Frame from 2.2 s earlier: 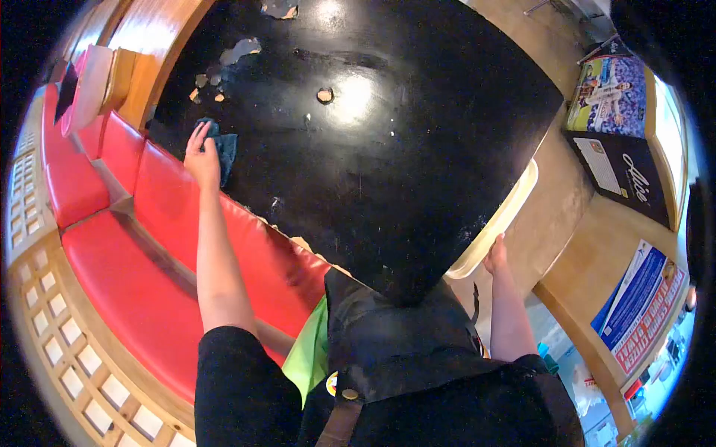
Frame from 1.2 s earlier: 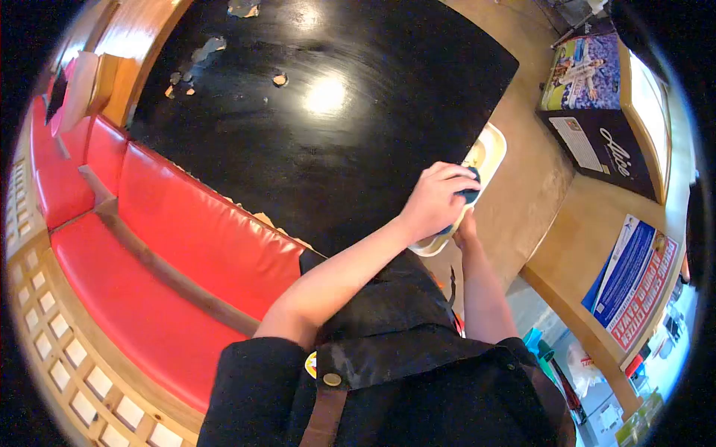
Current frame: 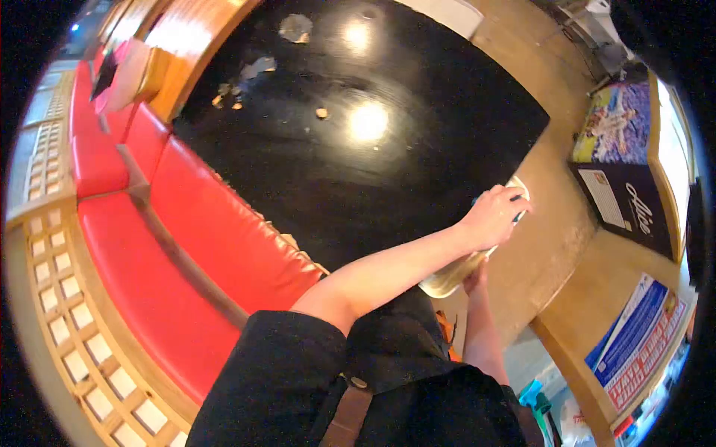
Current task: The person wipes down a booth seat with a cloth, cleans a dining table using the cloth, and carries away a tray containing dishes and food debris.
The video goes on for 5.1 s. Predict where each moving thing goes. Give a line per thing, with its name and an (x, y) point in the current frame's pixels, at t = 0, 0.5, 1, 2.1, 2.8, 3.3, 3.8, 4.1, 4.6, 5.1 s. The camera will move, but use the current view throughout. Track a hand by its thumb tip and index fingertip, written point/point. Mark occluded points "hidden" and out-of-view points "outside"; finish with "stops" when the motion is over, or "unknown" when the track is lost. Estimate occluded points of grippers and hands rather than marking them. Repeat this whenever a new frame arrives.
dark blue cleaning cloth: (509, 209) (263, 177) (201, 113) (476, 222) (343, 218) (396, 217) (209, 137) (224, 63) (208, 103) (253, 21)
cream tray with dishes and eggshells: (468, 257) (481, 244) (495, 251) (478, 246) (480, 243) (481, 242) (491, 250) hidden hidden hidden
left hand: (509, 224)/(526, 213) (269, 177)/(248, 160) (198, 105)/(184, 104) (474, 229)/(490, 214) (331, 228)/(343, 213) (379, 225)/(399, 205) (197, 119)/(185, 126) (234, 39)/(220, 44) (209, 93)/(195, 89) (261, 11)/(245, 13)

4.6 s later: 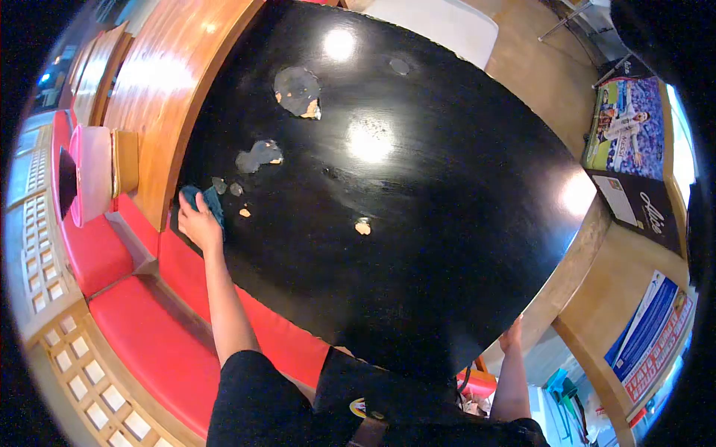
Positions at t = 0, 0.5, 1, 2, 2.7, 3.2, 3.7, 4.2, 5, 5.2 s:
dark blue cleaning cloth: (206, 205) (233, 80) (341, 7) (291, 121) (520, 282) (251, 201) (467, 292) (550, 363) (568, 376) (559, 415)
cream tray with dishes and eggshells: hidden hidden hidden (526, 291) (522, 294) (522, 297) (521, 298) (521, 299) (514, 300) (508, 287)
left hand: (203, 191)/(183, 188) (240, 64)/(220, 70) (345, 13)/outside (291, 140)/(299, 107) (515, 304)/(531, 297) (251, 215)/(249, 186) (464, 313)/(477, 305) (548, 371)/(557, 362) (566, 390)/(574, 383) (581, 401)/(581, 390)

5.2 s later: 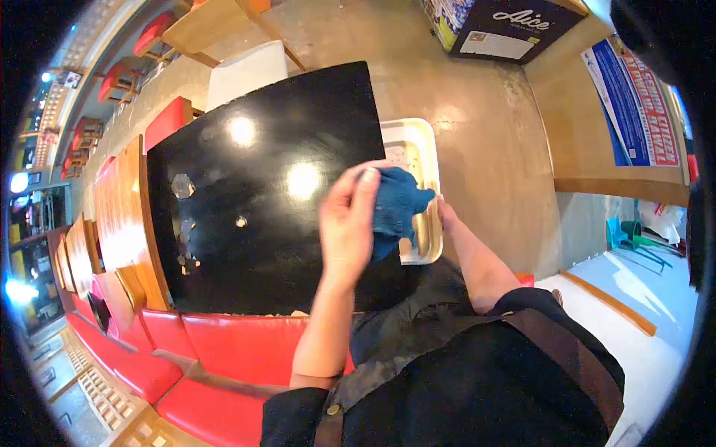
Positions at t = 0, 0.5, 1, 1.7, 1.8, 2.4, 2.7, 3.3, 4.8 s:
dark blue cleaning cloth: (392, 208) (331, 219) (313, 217) (168, 168) (171, 166) (343, 75) (384, 164) (245, 213) (286, 259)
cream tray with dishes and eggshells: (412, 186) (414, 192) (419, 188) (435, 185) (433, 187) (419, 187) (421, 194) (419, 187) (422, 186)
left hand: (376, 171)/(386, 167) (323, 225)/(329, 213) (346, 190)/(310, 188) (178, 145)/(167, 140) (175, 145)/(165, 138) (367, 79)/(377, 65) (412, 181)/(419, 182) (248, 210)/(242, 191) (288, 277)/(280, 253)

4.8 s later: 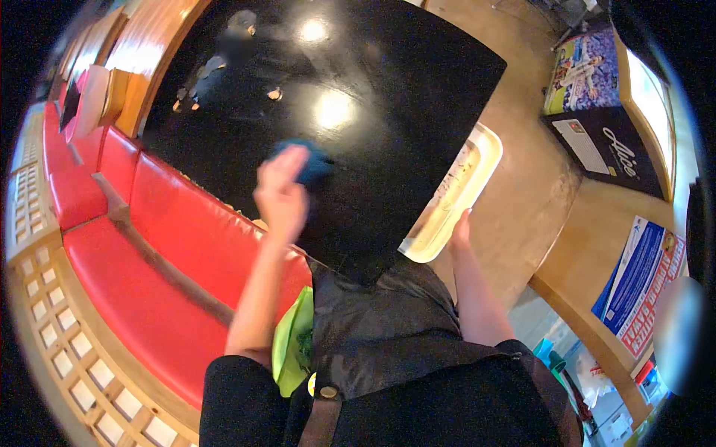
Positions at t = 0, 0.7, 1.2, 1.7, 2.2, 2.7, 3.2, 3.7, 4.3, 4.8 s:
dark blue cleaning cloth: (304, 164) (418, 175) (390, 150) (464, 64) (444, 87) (436, 82) (334, 110) (228, 239) (262, 239) (247, 218)
cream tray with dishes and eggshells: (451, 193) (460, 190) (453, 188) (458, 183) (463, 194) (468, 206) (465, 199) (464, 192) (463, 186) (467, 187)
left hand: (291, 184)/(304, 153) (448, 204)/(466, 183) (417, 191)/(436, 158) (501, 99)/(510, 84) (433, 81)/(454, 76) (470, 108)/(476, 102) (329, 101)/(349, 82) (214, 239)/(204, 226) (279, 227)/(264, 218) (274, 207)/(270, 197)
right hand: (470, 207)/(449, 206) (467, 209)/(451, 209) (469, 204)/(451, 205) (475, 197)/(456, 215) (493, 220)/(475, 234) (507, 248)/(491, 254) (520, 250)/(505, 246) (517, 234)/(502, 221) (523, 226)/(506, 210) (530, 229)/(512, 212)

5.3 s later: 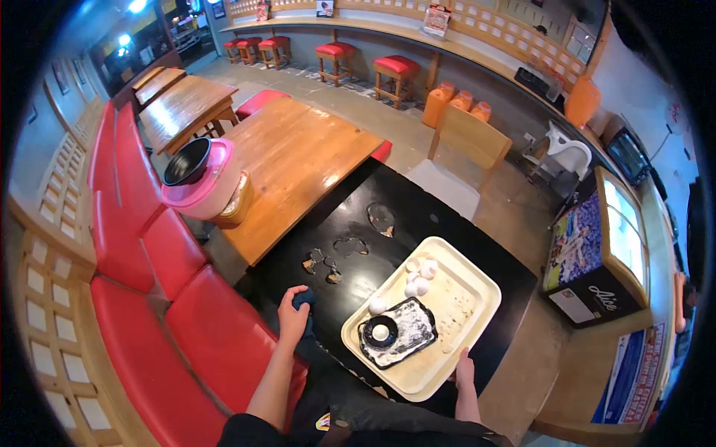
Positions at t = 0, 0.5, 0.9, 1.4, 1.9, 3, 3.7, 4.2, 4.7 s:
dark blue cleaning cloth: (303, 303) (262, 216) (304, 166) (314, 162) (321, 210) (361, 313) (432, 351) (330, 267) (367, 291)
cream tray with dishes and eggshells: (423, 317) (425, 316) (425, 316) (425, 316) (425, 316) (436, 319) (506, 360) (523, 394) (545, 396)
left hand: (304, 305)/(305, 291) (274, 223)/(269, 204) (324, 169)/(321, 156) (331, 168)/(332, 155) (324, 212)/(331, 197) (375, 302)/(383, 298) (436, 336)/(445, 320) (333, 277)/(332, 259) (368, 300)/(368, 282)
right hand: (465, 348)/(452, 359) (467, 350)/(460, 368) (464, 384)/(453, 399) (434, 401)/(426, 407) (437, 406)/(418, 411) (477, 360)/(460, 367) (533, 404)/(514, 406) (528, 442)/(514, 438) (551, 437)/(539, 436)

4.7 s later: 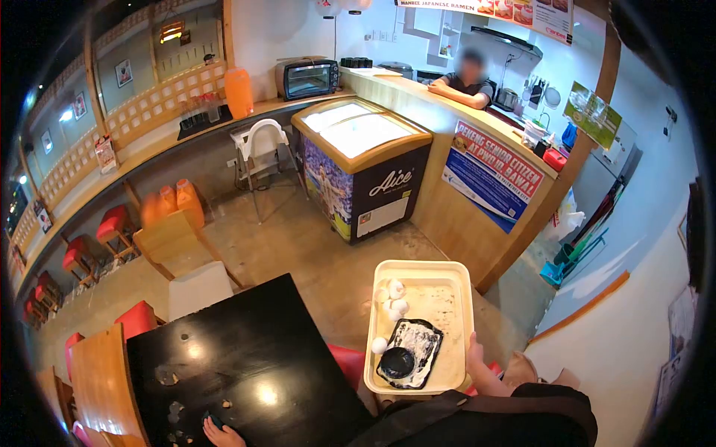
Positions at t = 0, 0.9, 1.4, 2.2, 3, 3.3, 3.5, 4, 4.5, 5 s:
dark blue cleaning cloth: (214, 425) (271, 411) (395, 325) (310, 381) (348, 349) (378, 345) (383, 342) (380, 345) stops
cream tray with dishes and eggshells: (418, 326) (412, 320) (411, 314) (407, 315) (415, 310) (417, 306) (420, 306) (421, 305) (424, 304) (417, 305)
left hand: (221, 428)/(207, 419) (273, 416)/(260, 405) (403, 322)/(403, 308) (322, 392)/(309, 377) (344, 347)/(342, 330) (374, 329)/(376, 321) (377, 325)/(379, 319) (378, 328)/(377, 323) stops
right hand: (471, 332)/(463, 340) (459, 309)/(449, 317) (452, 301)/(444, 311) (452, 301)/(444, 311) (463, 306)/(455, 319) (463, 304)/(454, 318) (466, 301)/(459, 316) (462, 305)/(462, 310) (464, 304)/(464, 308) (459, 299)/(463, 309)

